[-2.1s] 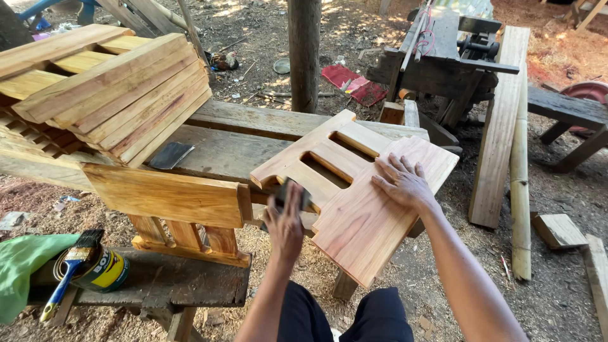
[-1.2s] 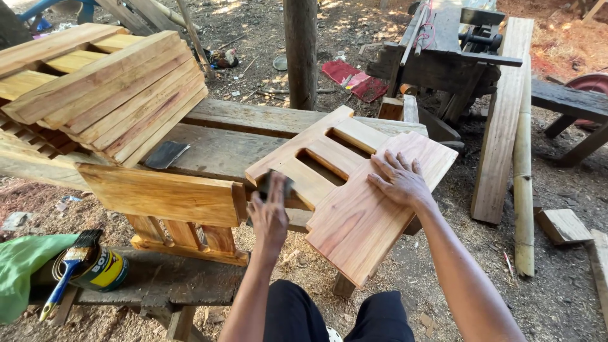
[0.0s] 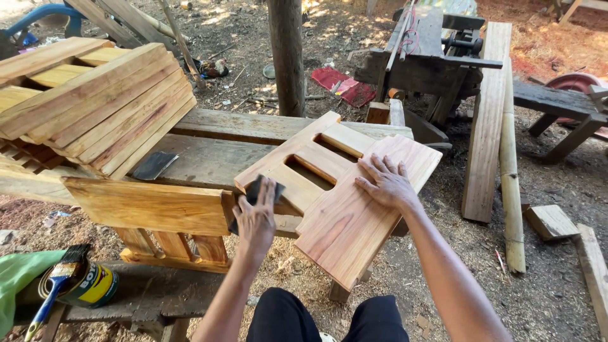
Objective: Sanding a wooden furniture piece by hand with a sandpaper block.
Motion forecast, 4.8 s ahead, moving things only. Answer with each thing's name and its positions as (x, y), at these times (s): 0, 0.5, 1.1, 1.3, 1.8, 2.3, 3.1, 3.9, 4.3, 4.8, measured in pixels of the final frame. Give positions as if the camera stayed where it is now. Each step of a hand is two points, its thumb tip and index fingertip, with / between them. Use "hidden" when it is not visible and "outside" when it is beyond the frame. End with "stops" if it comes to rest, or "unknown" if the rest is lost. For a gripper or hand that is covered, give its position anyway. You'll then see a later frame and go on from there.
dark folded sandpaper block: (260, 196) (282, 210) (261, 195) (286, 208) (268, 196) (264, 192) (274, 247) (283, 204) (283, 222) (287, 228)
left hand: (257, 211)/(270, 179) (277, 233)/(288, 201) (266, 217)/(264, 182) (276, 234)/(295, 203) (261, 215)/(275, 186) (265, 209)/(273, 180) (275, 260)/(273, 244) (280, 221)/(296, 199) (281, 234)/(292, 230) (284, 237)/(299, 228)
right hand: (356, 180)/(361, 160) (355, 180)/(360, 160) (355, 180)/(360, 160) (355, 178)/(360, 160) (355, 179)/(359, 160) (355, 181)/(359, 162) (296, 204)/(283, 188) (334, 232)/(339, 194) (349, 228)/(347, 202) (370, 224)/(411, 203)

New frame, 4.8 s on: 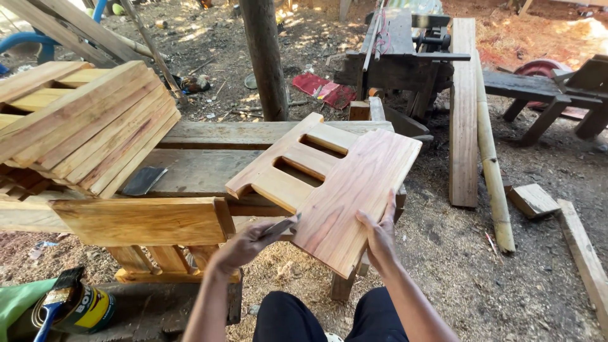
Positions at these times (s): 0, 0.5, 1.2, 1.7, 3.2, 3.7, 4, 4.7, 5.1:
dark folded sandpaper block: (278, 229) (286, 227) (262, 203) (292, 233) (265, 210) (301, 231) (283, 216) (227, 221) (220, 214)
left hand: (277, 238)/(290, 227) (284, 239)/(298, 229) (257, 220)/(266, 191) (291, 246)/(302, 234) (270, 220)/(277, 195) (301, 246)/(317, 224) (284, 230)/(295, 203) (230, 233)/(245, 202) (219, 231)/(242, 196)
right hand: (358, 215)/(395, 192) (365, 209)/(390, 185) (369, 201)/(400, 184) (372, 200)/(400, 183) (371, 200)/(397, 181) (372, 201)/(396, 182) (372, 201)/(398, 182) (338, 189)/(342, 167) (323, 187)/(332, 165)

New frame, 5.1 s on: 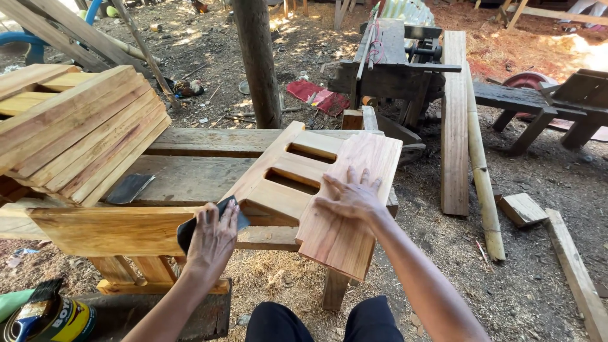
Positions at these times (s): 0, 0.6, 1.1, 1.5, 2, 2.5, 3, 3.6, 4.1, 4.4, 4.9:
dark folded sandpaper block: (211, 224) (216, 214) (213, 214) (209, 213) (212, 206) (205, 213) (211, 210) (221, 218) (255, 204) (249, 205) (235, 214)
left hand: (210, 242)/(234, 206) (223, 217)/(239, 195) (217, 218)/(236, 196) (208, 218)/(233, 196) (213, 218)/(236, 191) (211, 221)/(233, 201) (217, 217)/(236, 198) (226, 227)/(242, 198) (253, 223)/(255, 193) (254, 224)/(251, 191) (242, 219)/(241, 193)
right hand: (316, 198)/(326, 175) (310, 201)/(311, 190) stops

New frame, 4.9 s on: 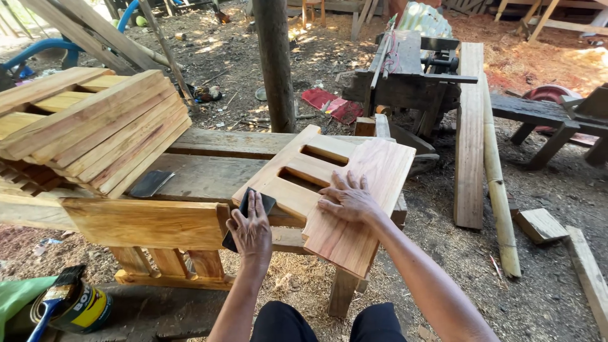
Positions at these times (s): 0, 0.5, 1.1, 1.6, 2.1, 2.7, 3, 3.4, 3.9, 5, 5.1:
slotted wooden chair backrest: (324, 192) (324, 193) (324, 192) (324, 192) (321, 192) (322, 193) (323, 194) (321, 193) (319, 191) (342, 202) (342, 201)
dark folded sandpaper block: (250, 213) (264, 206) (275, 212) (292, 232) (267, 268) (249, 288) (250, 289) (253, 286) (259, 281) (247, 267) (256, 263)
left hand: (256, 219)/(256, 193) (260, 222)/(270, 193) (276, 218)/(282, 194) (289, 236)/(299, 211) (270, 276)/(270, 266) (250, 297)/(248, 284) (252, 295)/(247, 282) (257, 295)/(254, 279) (266, 284)/(271, 280) (253, 270)/(259, 267) (263, 268)/(269, 268)
right hand: (319, 203)/(321, 191) (318, 204)/(321, 191) (318, 202)/(320, 190) (319, 202)/(317, 189) (282, 204)/(280, 183) (267, 203)/(262, 183) (314, 225)/(311, 199) (377, 215)/(408, 198) (357, 234)/(359, 236) (441, 256)/(424, 244) (420, 249)/(415, 243)

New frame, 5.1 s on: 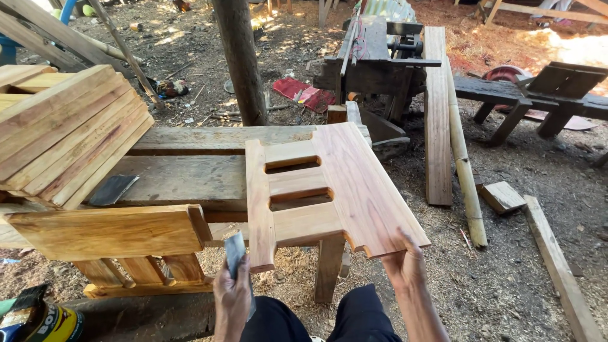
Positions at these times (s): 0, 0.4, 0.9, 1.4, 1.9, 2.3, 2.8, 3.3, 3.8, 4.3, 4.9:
slotted wooden chair backrest: (320, 190) (328, 169) (290, 132) (244, 116) (245, 115) (242, 115) (249, 112) stops
dark folded sandpaper block: (237, 258) (242, 267) (238, 266) (236, 264) (279, 179) (281, 162) (285, 161) (290, 150) (287, 140) (288, 136) (284, 160)
left hand: (244, 263)/(251, 263) (249, 269)/(256, 266) (240, 274)/(237, 255) (241, 274)/(235, 251) (286, 186)/(277, 167) (287, 157)/(280, 147) (289, 159)/(280, 147) (298, 151)/(281, 137) (295, 143)/(278, 130) (299, 141)/(279, 126) (288, 165)/(282, 154)
right hand: (398, 231)/(393, 226) (403, 195)/(407, 183) (374, 133)/(375, 111) (336, 84)/(337, 43) (328, 22)/(336, 36) (326, 22)/(337, 45) (329, 22)/(338, 44) (331, 23)/(337, 42) (330, 20)/(338, 43) stops

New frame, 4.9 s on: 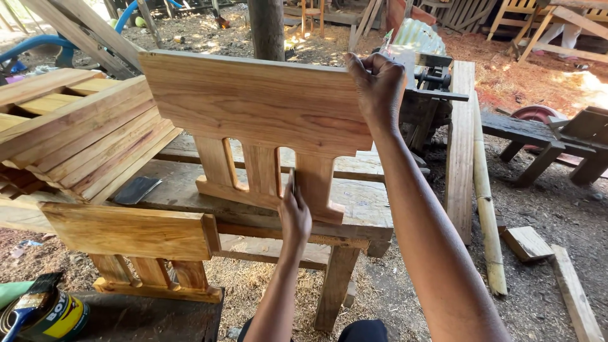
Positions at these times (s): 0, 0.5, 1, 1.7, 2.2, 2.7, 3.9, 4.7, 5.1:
dark folded sandpaper block: (293, 182) (293, 198) (301, 195) (298, 170) (302, 190) (308, 187) (250, 197) (254, 184) (245, 164)
left hand: (296, 187)/(292, 176) (294, 204)/(292, 187) (302, 204)/(292, 186) (304, 180)/(288, 157) (303, 202)/(294, 181) (303, 200)/(300, 175) (270, 197)/(283, 188) (267, 192)/(287, 174) (262, 175)/(282, 154)

